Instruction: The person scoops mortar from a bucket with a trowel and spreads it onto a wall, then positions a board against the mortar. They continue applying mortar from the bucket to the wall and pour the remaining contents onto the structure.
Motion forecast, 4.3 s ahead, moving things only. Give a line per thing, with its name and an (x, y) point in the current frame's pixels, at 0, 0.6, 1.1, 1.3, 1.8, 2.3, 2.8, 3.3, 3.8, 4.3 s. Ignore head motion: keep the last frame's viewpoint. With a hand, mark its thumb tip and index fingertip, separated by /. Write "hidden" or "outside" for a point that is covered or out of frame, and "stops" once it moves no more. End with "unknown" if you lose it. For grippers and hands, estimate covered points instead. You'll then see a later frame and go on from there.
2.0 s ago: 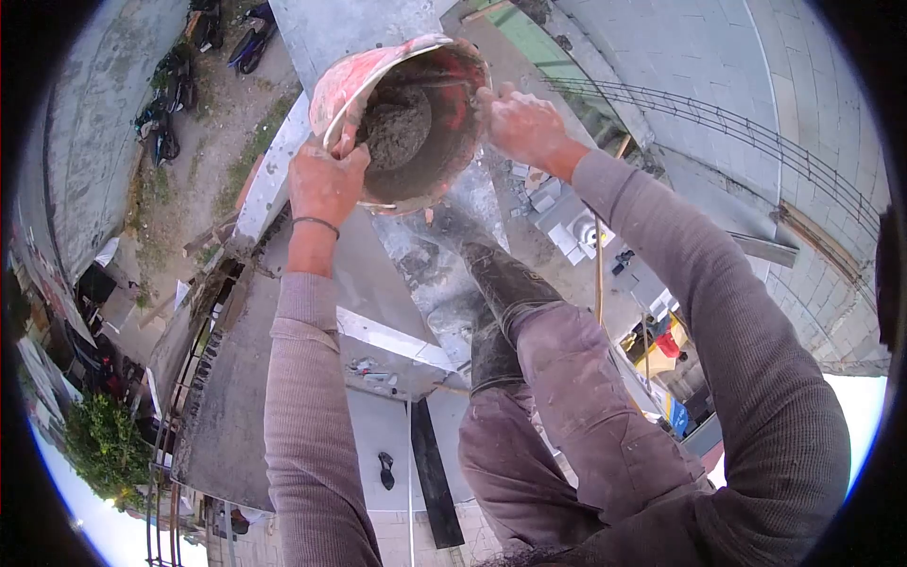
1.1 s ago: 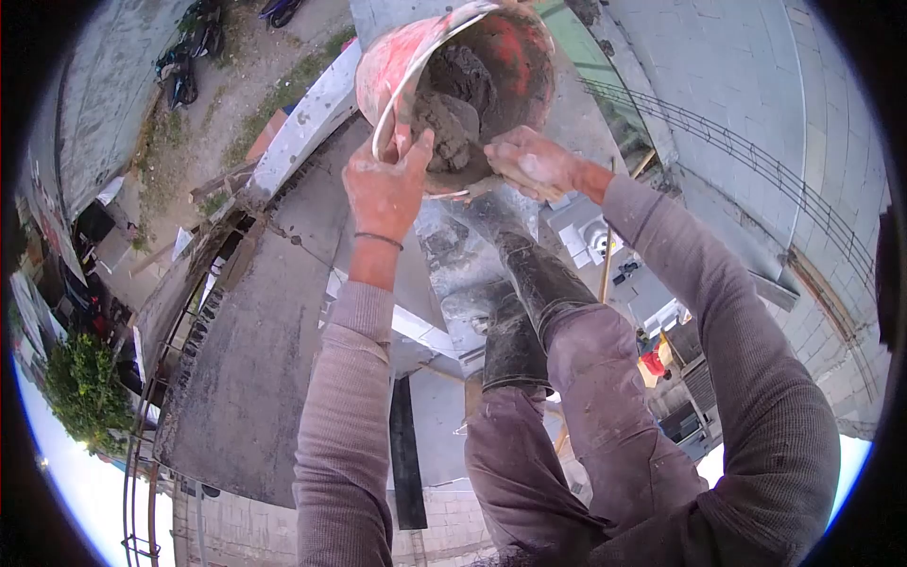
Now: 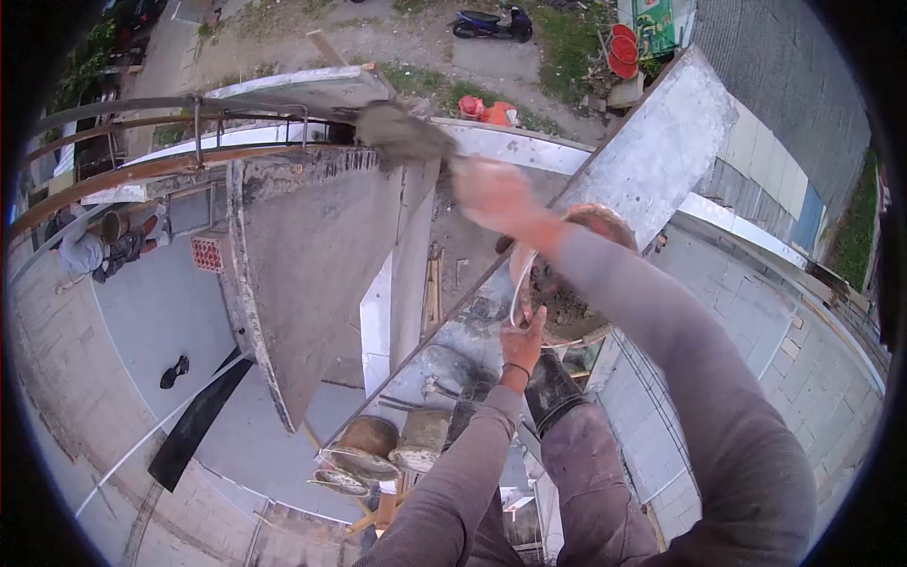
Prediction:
red mortar bucket: (574, 279) (580, 276) (596, 264) (594, 266) (621, 272) (616, 279) (599, 274) (551, 292) (567, 300) (606, 251)
wooden-handled trowel: (429, 146) (646, 283) (619, 254) (584, 296) (630, 275) (579, 294) (587, 318) (583, 222) (506, 166) (634, 281)
left hand: (544, 313)/(534, 313) (549, 310)/(538, 313) (564, 274)/(543, 273) (558, 270)/(539, 266) (620, 272)/(600, 261) (602, 277)/(588, 270) (585, 287)/(563, 269) (506, 313)/(506, 312) (538, 311)/(532, 321) (564, 259)/(550, 262)
right hand: (466, 187)/(467, 176) (657, 338)/(665, 310) (627, 291)/(630, 281) (599, 329)/(597, 316) (629, 306)/(631, 297) (588, 313)/(585, 311) (601, 328)/(598, 337) (612, 266)/(608, 247) (545, 225)/(537, 193) (644, 323)/(650, 303)

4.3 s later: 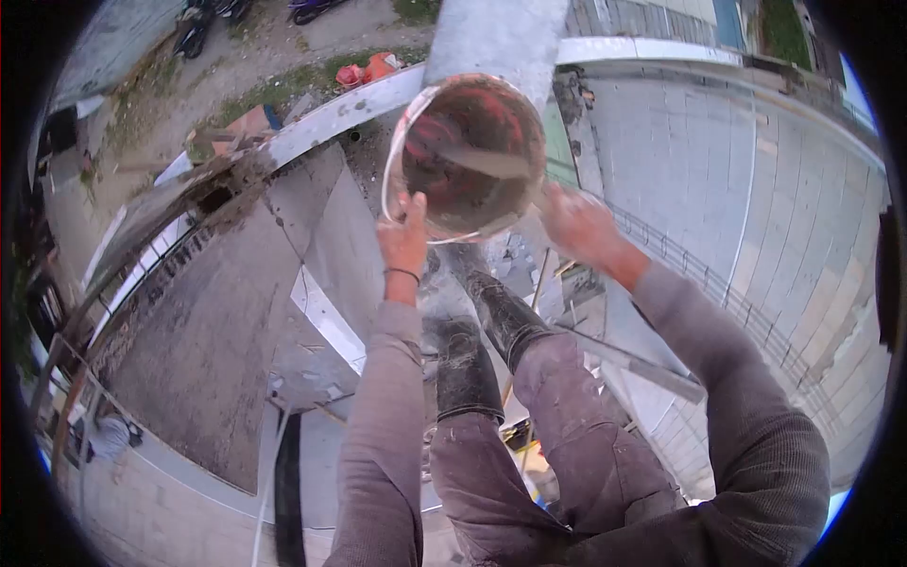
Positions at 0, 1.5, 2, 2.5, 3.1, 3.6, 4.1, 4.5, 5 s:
red mortar bucket: (468, 159) (517, 174) (525, 186) (494, 182) (395, 362) (398, 469) (522, 488) (551, 456) hidden
wooden-handled trowel: (516, 173) (493, 200) (538, 202) (521, 251) (222, 206) (350, 211) (372, 319) (340, 314) (338, 238)
left hand: (422, 197)/(416, 205) (474, 187)/(460, 191) (507, 219)/(485, 211) (482, 241)/(467, 235) (393, 433)/(403, 418) (432, 522)/(433, 504) (561, 515)/(555, 502) (576, 468)/(574, 448) (352, 507)/(342, 485)
right hand: (552, 212)/(550, 185) (510, 218)/(516, 229) (550, 216)/(548, 211) (535, 249)/(536, 268) (276, 215)/(257, 199) (364, 229)/(353, 206) (414, 329)/(396, 313) (372, 322)/(358, 305) (376, 268)/(382, 246)

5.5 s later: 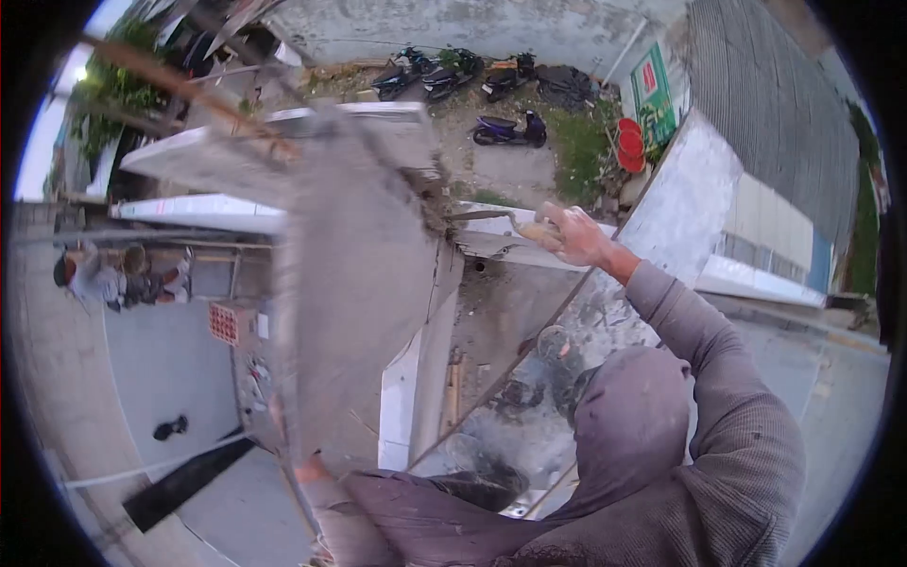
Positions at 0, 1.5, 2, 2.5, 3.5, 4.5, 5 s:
wooden-handled trowel: (503, 217) (502, 214) (510, 214) (487, 210) (464, 194) (506, 203) (520, 205)
rusty rebar cage: (241, 92) (116, 116) (213, 174) (208, 189) stops
right hand: (540, 241)/(540, 218) (535, 229)/(531, 226) (541, 239)/(541, 234) (501, 238)/(507, 231) (478, 213)/(484, 209) (535, 229)/(539, 223) (554, 233)/(554, 218)

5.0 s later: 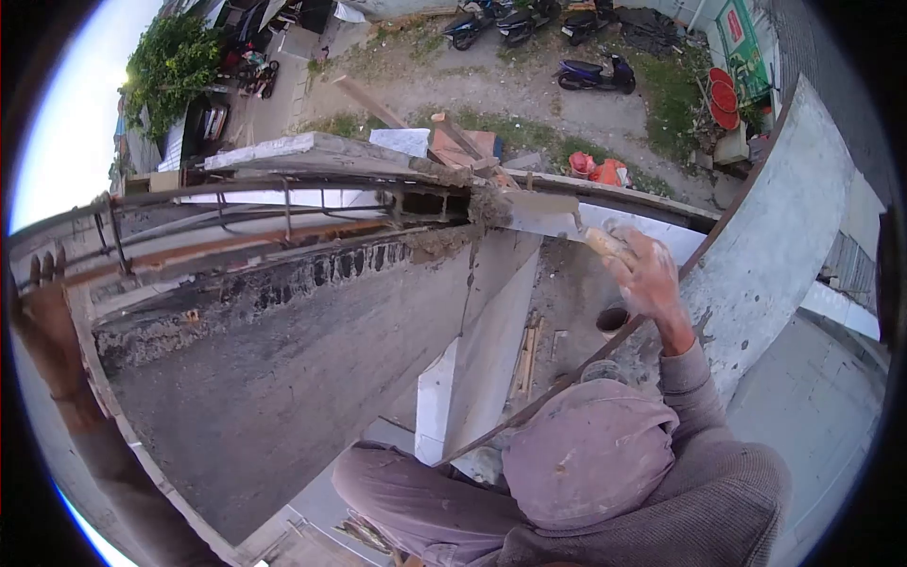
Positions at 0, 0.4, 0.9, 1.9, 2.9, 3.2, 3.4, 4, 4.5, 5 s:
wooden-handled trowel: (567, 215) (525, 214) (564, 266) (425, 311) (555, 231) (551, 219) (532, 200) (513, 237) (544, 267) (753, 533)
rusty rebar cage: (206, 227) (210, 231) (212, 221) (198, 213) (203, 209) (201, 220) (203, 223) (215, 182) (359, 30) outside
right hand: (611, 261)/(615, 237) (590, 238)/(573, 214) (552, 325)/(553, 312) (447, 389)/(448, 388) (566, 288)/(579, 274) (561, 274)/(573, 260) (541, 251)/(555, 242) (546, 287)/(549, 268) (563, 293)/(566, 269) outside

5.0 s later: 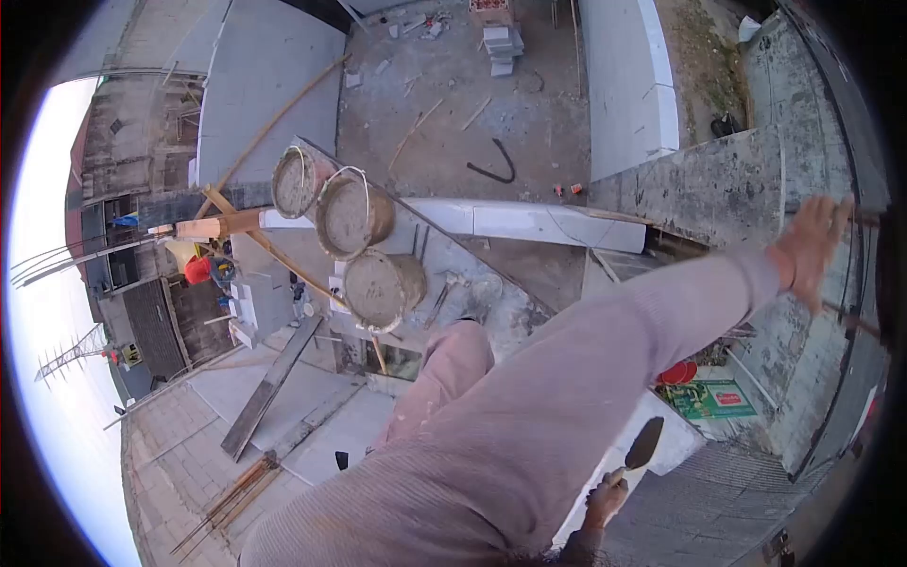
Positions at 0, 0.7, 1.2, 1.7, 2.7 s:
wooden-handled trowel: (633, 456) (562, 401) (550, 387) (545, 372) (540, 395)
left hand: (819, 314)/(837, 190) (451, 244)/(437, 230) (345, 308)/(319, 325) (319, 307)/(325, 311) (343, 299)/(349, 302)
right hand: (610, 472)/(608, 478) (546, 436)/(563, 428) (539, 422)/(555, 414) (539, 408)/(553, 400) (527, 435)/(543, 424)

